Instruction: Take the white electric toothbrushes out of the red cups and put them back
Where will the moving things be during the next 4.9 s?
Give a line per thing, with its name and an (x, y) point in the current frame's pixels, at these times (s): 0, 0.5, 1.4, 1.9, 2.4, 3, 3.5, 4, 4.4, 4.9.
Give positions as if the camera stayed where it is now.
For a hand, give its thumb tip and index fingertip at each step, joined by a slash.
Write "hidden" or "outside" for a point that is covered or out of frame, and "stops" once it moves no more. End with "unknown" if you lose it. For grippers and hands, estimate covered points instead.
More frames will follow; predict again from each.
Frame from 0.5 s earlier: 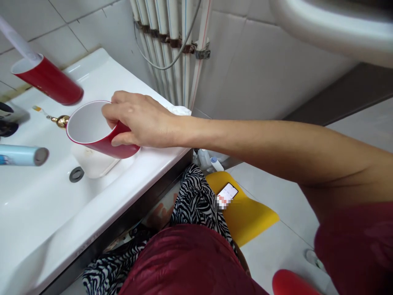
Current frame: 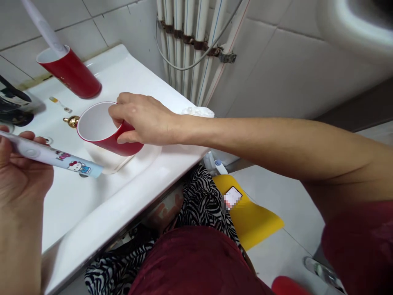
red cup with gold ornament: (109, 129) (84, 138) (90, 136) stops
Hello Kitty electric toothbrush: hidden (26, 157) (52, 168) (96, 143) (142, 117) (88, 150) (101, 141) (101, 146) (71, 148) (65, 144)
white toothbrush head: hidden hidden hidden hidden outside outside outside (25, 49) (30, 80) (35, 96)
toothbrush head with yellow bristles: (60, 104) (60, 104) (60, 104) (60, 104) (60, 104) (60, 104) (60, 104) (60, 104) (60, 104) (54, 98)
right hand: (121, 139)/(122, 128) (89, 147)/(90, 135) (84, 128)/(86, 114) (198, 135)/(193, 135) (150, 68)/(151, 88) outside/(12, 100) (21, 81)/(27, 90) (37, 71)/(40, 79) (43, 92)/(56, 96) unknown

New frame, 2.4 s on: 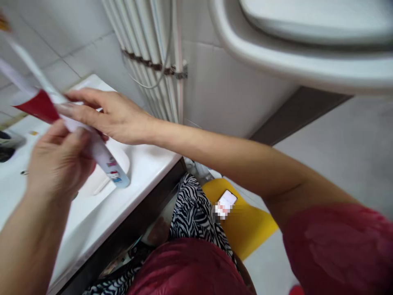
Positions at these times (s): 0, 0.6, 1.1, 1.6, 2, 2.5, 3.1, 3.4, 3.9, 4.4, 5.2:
Hello Kitty electric toothbrush: (93, 146) (17, 193) (27, 181) (38, 183) outside outside outside (13, 196) (20, 193) (17, 195) (12, 196)
white toothbrush head: (18, 49) outside (9, 114) (23, 106) (26, 124) (29, 135) (31, 145) stops
toothbrush head with yellow bristles: (39, 138) (39, 138) (39, 138) (39, 138) (39, 138) (31, 135) (21, 129) (19, 114) (23, 108) (17, 108) (7, 108)
left hand: (89, 128)/(87, 121) outside/(34, 171) (0, 174)/(44, 171) (16, 174)/(53, 176) outside/(4, 177) outside/(1, 177) outside/(0, 176) outside/(31, 177) outside/(45, 174) outside/(38, 177) outside/(32, 178)
right hand: (61, 112)/(77, 125) outside outside outside (5, 136)/(20, 137) unknown

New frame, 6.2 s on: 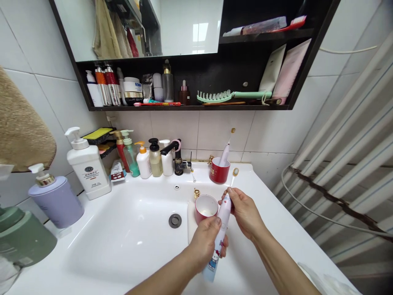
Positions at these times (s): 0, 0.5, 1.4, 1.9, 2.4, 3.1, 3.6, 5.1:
red cup with gold ornament: (206, 210) (206, 210) (212, 220) (252, 191) (246, 178) stops
red cup with gold ornament: (219, 170) (219, 170) (219, 170) (219, 170) (219, 166) (216, 224) (207, 220) (207, 220)
Hello Kitty electric toothbrush: (219, 234) (221, 234) (213, 204) (253, 171) (246, 163) stops
white and pale blue electric toothbrush: (225, 156) (225, 156) (225, 156) (225, 156) (225, 156) (213, 198) (224, 208) (208, 215)
toothbrush head with yellow bristles: (234, 178) (235, 177) (217, 170) (259, 143) (250, 138) stops
toothbrush head with yellow bristles: (232, 135) (232, 135) (232, 135) (232, 135) (232, 135) (215, 166) (210, 156) (197, 159)
left hand: (220, 216)/(225, 230) (219, 216)/(226, 229) (210, 224)/(214, 221) (254, 189)/(257, 185) (237, 173)/(237, 165) (216, 227)/(218, 218) (198, 201)/(200, 195) (196, 200)/(209, 206)
right hand: (228, 188)/(226, 197) (229, 188)/(225, 195) (213, 192)/(209, 192) (254, 162)/(249, 165) (249, 155)/(245, 157) (212, 196)/(212, 197) (216, 197)/(213, 188) (202, 207)/(199, 199)

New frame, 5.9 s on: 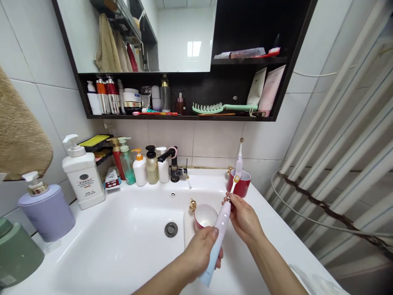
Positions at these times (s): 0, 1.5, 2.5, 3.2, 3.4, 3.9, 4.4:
white and pale blue electric toothbrush: (217, 241) (195, 219) (218, 237) (216, 240) (215, 239) stops
white toothbrush head: (189, 182) hidden (230, 184) (228, 183) (228, 184) (228, 182) (226, 181)
toothbrush head with yellow bristles: (235, 184) hidden (196, 180) stops
left hand: (217, 225)/(220, 241) (189, 201)/(198, 211) (215, 227)/(219, 242) (215, 226)/(218, 241) (214, 225)/(218, 241) (212, 224)/(219, 239) (212, 222)/(218, 236)
right hand: (229, 194)/(228, 194) (186, 180)/(187, 179) (227, 188)/(228, 194) (227, 188)/(228, 193) (226, 188)/(226, 193) (223, 188)/(222, 195) (221, 189)/(220, 196)

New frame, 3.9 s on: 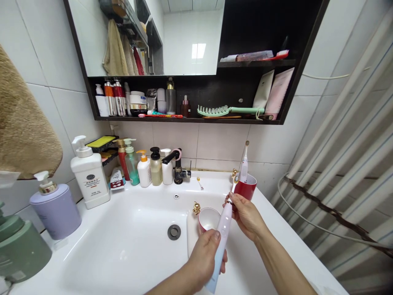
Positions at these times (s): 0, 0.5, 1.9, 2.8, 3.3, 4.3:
red cup with gold ornament: (209, 221) (209, 221) (209, 221) (211, 229) (223, 189) (219, 182)
white and pale blue electric toothbrush: (220, 243) (219, 243) (217, 240) (217, 209) (224, 169) (221, 165)
white toothbrush head: (233, 187) (231, 185) (230, 182) (224, 173) (227, 146) (222, 145)
left hand: (217, 229)/(224, 244) (217, 227)/(223, 242) (214, 223)/(224, 239) (210, 241)/(214, 234) (223, 193)/(227, 188) (215, 179)/(211, 168)
right hand: (229, 193)/(227, 200) (226, 193)/(226, 201) (225, 193)/(223, 199) (216, 203)/(216, 206) (220, 169)/(220, 174) (226, 169)/(225, 162)

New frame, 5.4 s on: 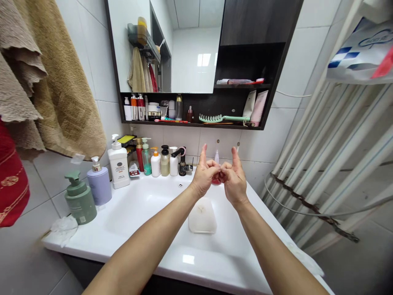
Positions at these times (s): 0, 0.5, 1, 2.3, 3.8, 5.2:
red cup with gold ornament: (236, 178) (236, 178) (233, 178) (204, 203) (200, 187) (200, 187)
Hello Kitty electric toothbrush: (235, 165) (235, 165) (235, 165) (195, 190) (208, 220) (203, 215)
toothbrush head with yellow bristles: (238, 147) (238, 147) (238, 147) (184, 157) (218, 180) (209, 175)
left hand: (220, 168)/(205, 146) (197, 178)/(204, 194) (197, 192)/(203, 207) (194, 172)/(193, 171) (203, 192)/(210, 206) (196, 189)/(205, 202)
right hand: (224, 169)/(234, 148) (223, 182)/(218, 188) (232, 175)/(236, 176) (207, 204)/(206, 202) (212, 182)/(211, 184) (206, 176)/(207, 178)

